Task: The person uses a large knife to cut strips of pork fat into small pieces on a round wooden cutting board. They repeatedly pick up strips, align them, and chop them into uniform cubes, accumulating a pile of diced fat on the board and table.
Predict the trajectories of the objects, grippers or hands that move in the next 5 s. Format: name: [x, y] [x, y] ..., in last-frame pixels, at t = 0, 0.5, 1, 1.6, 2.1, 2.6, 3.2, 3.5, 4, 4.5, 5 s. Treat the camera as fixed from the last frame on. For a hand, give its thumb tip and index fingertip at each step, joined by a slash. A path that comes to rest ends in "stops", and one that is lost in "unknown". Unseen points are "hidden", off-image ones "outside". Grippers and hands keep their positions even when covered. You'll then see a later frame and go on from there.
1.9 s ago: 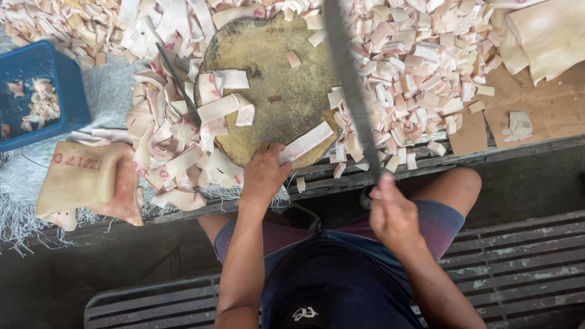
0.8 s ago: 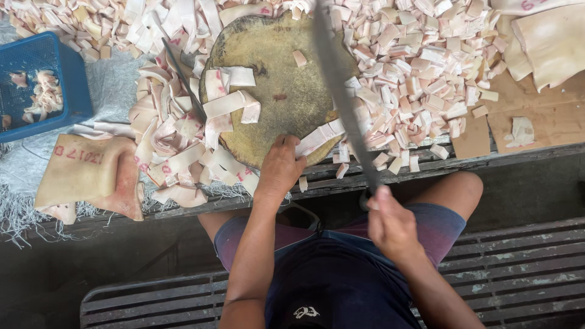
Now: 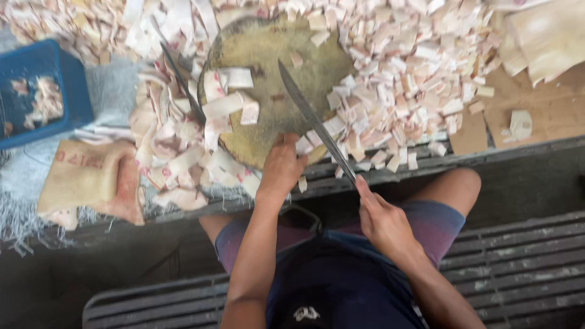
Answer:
large knife: [327, 139] [333, 140] [356, 131] [356, 132] [349, 134] [349, 133] [377, 144] [373, 147] [378, 150] [381, 144] [351, 127]
pork fat strip: [224, 106] [224, 106] [227, 108] [237, 111] [235, 110] [216, 112] [328, 109] [328, 109] [329, 96] [325, 124] [316, 129]
pork fat strip with red stamp: [215, 85] [215, 85] [215, 85] [215, 85] [215, 85] [219, 125] [291, 134] [261, 147] stops
left hand: [305, 156]/[296, 138] [237, 125]/[216, 100] [230, 126]/[214, 125] [238, 133]/[225, 130] [229, 125]/[209, 114] [194, 120]/[177, 114] [290, 160]/[301, 141] [279, 165]/[272, 137] [339, 116]/[326, 99] [308, 138]/[317, 118] [299, 150]/[294, 128]
right hand: [362, 205]/[362, 175] [367, 203]/[372, 172] [386, 169]/[385, 150] [369, 171]/[368, 149] [363, 172]/[362, 149] [362, 171]/[361, 149] [384, 184]/[386, 161] [381, 187]/[382, 162] [384, 189]/[388, 165] [386, 192]/[396, 164] [374, 184]/[372, 156]

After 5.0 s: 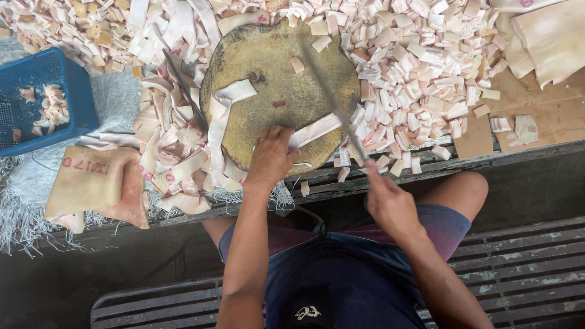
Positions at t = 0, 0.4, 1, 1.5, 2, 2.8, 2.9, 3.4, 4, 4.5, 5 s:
large knife: [347, 130] [392, 117] [379, 111] [377, 120] [352, 124] [319, 155] [321, 159] [328, 167] [370, 135] [333, 145] [323, 150]
pork fat strip: [313, 132] [312, 133] [315, 134] [305, 143] [305, 143] hidden hidden hidden hidden hidden hidden
pork fat strip with red stamp: [258, 151] [258, 151] [258, 151] [258, 151] [258, 151] [267, 155] [267, 155] [247, 148] [310, 137] [309, 139] [301, 145]
left hand: [296, 153]/[291, 131] [296, 149]/[298, 132] [306, 146]/[306, 128] [294, 157]/[292, 139] [300, 156]/[295, 136] [275, 164]/[260, 140] [276, 163]/[257, 142] [257, 148]/[243, 137] [306, 149]/[299, 121] [311, 151]/[299, 117] [287, 167]/[278, 141]
right hand: [372, 186]/[369, 158] [394, 187]/[404, 168] [385, 189]/[394, 167] [387, 196]/[398, 172] [378, 199]/[380, 172] [352, 210]/[349, 181] [353, 207]/[355, 177] [362, 210]/[362, 183] [381, 183]/[388, 155] [365, 198]/[359, 168] [358, 202]/[353, 172]

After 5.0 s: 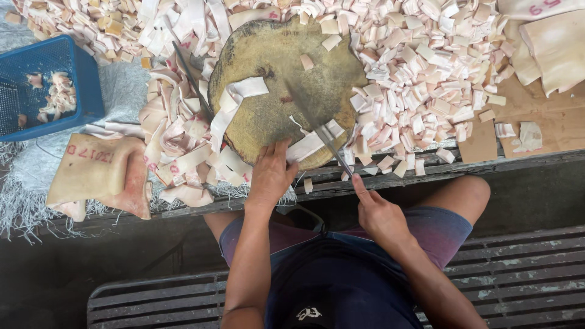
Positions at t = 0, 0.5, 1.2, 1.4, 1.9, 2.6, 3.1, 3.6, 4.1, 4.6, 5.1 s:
large knife: [332, 149] [329, 143] [333, 148] [352, 127] [333, 153] [377, 140] [397, 121] [371, 126] [351, 135] [349, 134] [338, 141]
long pork fat strip: [221, 122] [221, 122] [221, 122] [221, 122] [224, 116] [291, 132] [320, 139] [313, 148] [306, 153] stops
left hand: [295, 165]/[287, 139] [299, 162]/[291, 137] [302, 161]/[291, 134] [283, 158]/[268, 130] [228, 130]/[207, 112] [288, 131]/[287, 124] [315, 152]/[313, 135] [303, 163]/[297, 139] [290, 168]/[287, 153] [292, 170]/[288, 154] [298, 167]/[294, 151]
right hand: [365, 202]/[361, 172] [362, 204]/[357, 177] [363, 207]/[361, 177] [377, 211]/[384, 184] [364, 214]/[363, 184] [392, 183]/[394, 156] [401, 192]/[416, 168] [391, 200]/[399, 174] [378, 201]/[381, 172] [376, 203]/[379, 175] [365, 204]/[366, 176]

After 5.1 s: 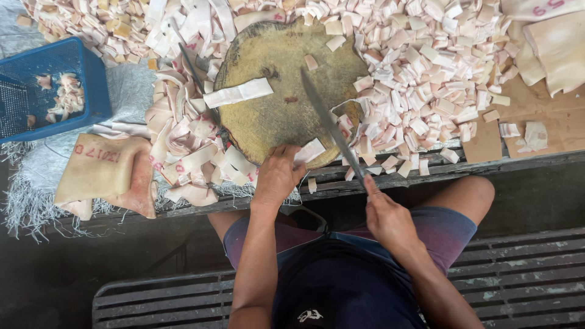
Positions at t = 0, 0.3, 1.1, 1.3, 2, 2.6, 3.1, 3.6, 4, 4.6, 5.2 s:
large knife: [340, 142] [347, 125] [331, 148] [347, 125] [329, 172] [370, 152] [369, 115] [374, 116] [356, 124] stops
white pork fat strip: [239, 93] [239, 93] [239, 93] [239, 93] [247, 93] [321, 145] [327, 143] [316, 149] stops
left hand: [300, 168]/[296, 152] [304, 162]/[300, 147] [307, 165]/[302, 148] [304, 167]/[293, 147] [237, 107]/[224, 89] [308, 148]/[304, 129] [314, 158]/[312, 142] [300, 169]/[294, 149] [299, 165]/[297, 150] [305, 160]/[303, 145] [303, 159]/[300, 147]
right hand: [368, 205]/[368, 177] [371, 207]/[377, 183] [362, 210]/[361, 181] [378, 214]/[383, 189] [365, 212]/[365, 185] [384, 189]/[387, 160] [388, 198]/[398, 174] [392, 203]/[402, 183] [386, 201]/[391, 173] [385, 202]/[391, 176] [383, 203]/[391, 179]

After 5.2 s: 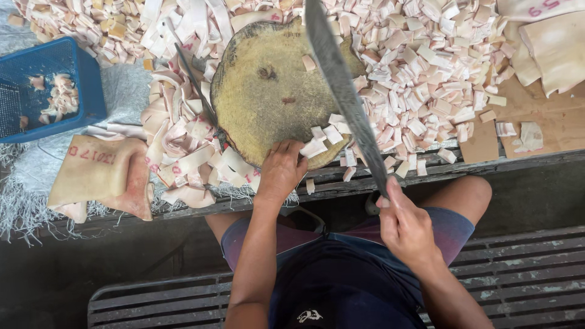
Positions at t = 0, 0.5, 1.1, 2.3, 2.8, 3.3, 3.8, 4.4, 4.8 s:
large knife: [356, 121] [339, 140] [359, 112] [346, 110] [346, 110] [346, 110] [346, 110] [346, 110] [344, 119]
bunch of pork fat strips: hidden hidden [196, 177] [182, 179] [174, 160] [137, 151] [228, 99] [237, 106] [238, 109]
left hand: [303, 159]/[300, 148] [294, 162]/[290, 152] [262, 158]/[247, 143] [179, 177]/[164, 173] [172, 157]/[167, 152] [140, 158]/[140, 153] [237, 113]/[222, 90] [223, 102]/[217, 99] [201, 79]/[211, 80]
right hand: [384, 203]/[391, 180] [369, 211]/[372, 181] [364, 158]/[364, 133] [228, 188]/[222, 172] [185, 160]/[194, 144] [163, 159]/[159, 140] [250, 117]/[230, 82] [248, 97]/[249, 80] [349, 153]/[364, 137]

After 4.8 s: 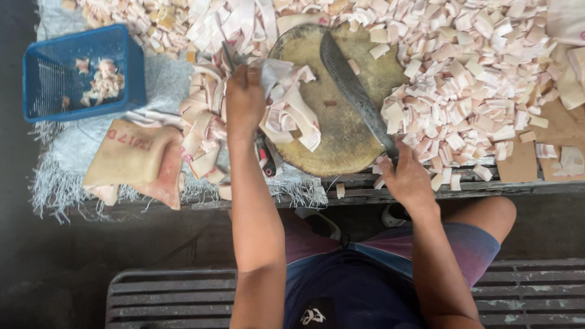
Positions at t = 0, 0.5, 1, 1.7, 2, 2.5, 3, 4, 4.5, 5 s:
large knife: [375, 123] [367, 128] [380, 122] [407, 139] [404, 134] [383, 149] [367, 149] [398, 121] [413, 127] [401, 135]
bunch of pork fat strips: [285, 101] [296, 108] stops
pork fat strip: hidden [288, 87] [253, 77] [363, 134] [370, 140] [368, 144] [353, 150] [365, 148] [368, 145] [358, 152]
left hand: [252, 69]/[259, 71] [288, 107]/[272, 99] [256, 71]/[252, 77] [348, 144]/[344, 124] [361, 152]/[360, 136] [363, 158]/[360, 137] [332, 169]/[328, 151] [351, 161]/[348, 147] [356, 157]/[350, 143] [321, 145]/[323, 120]
right hand: [384, 156]/[401, 141] [386, 157]/[394, 151] [411, 161]/[417, 149] [422, 184]/[426, 168] [425, 190]/[436, 164] [414, 209]/[419, 179] [403, 212]/[402, 181] [425, 214]/[437, 188] [431, 214]/[448, 192] [428, 222]/[442, 196]

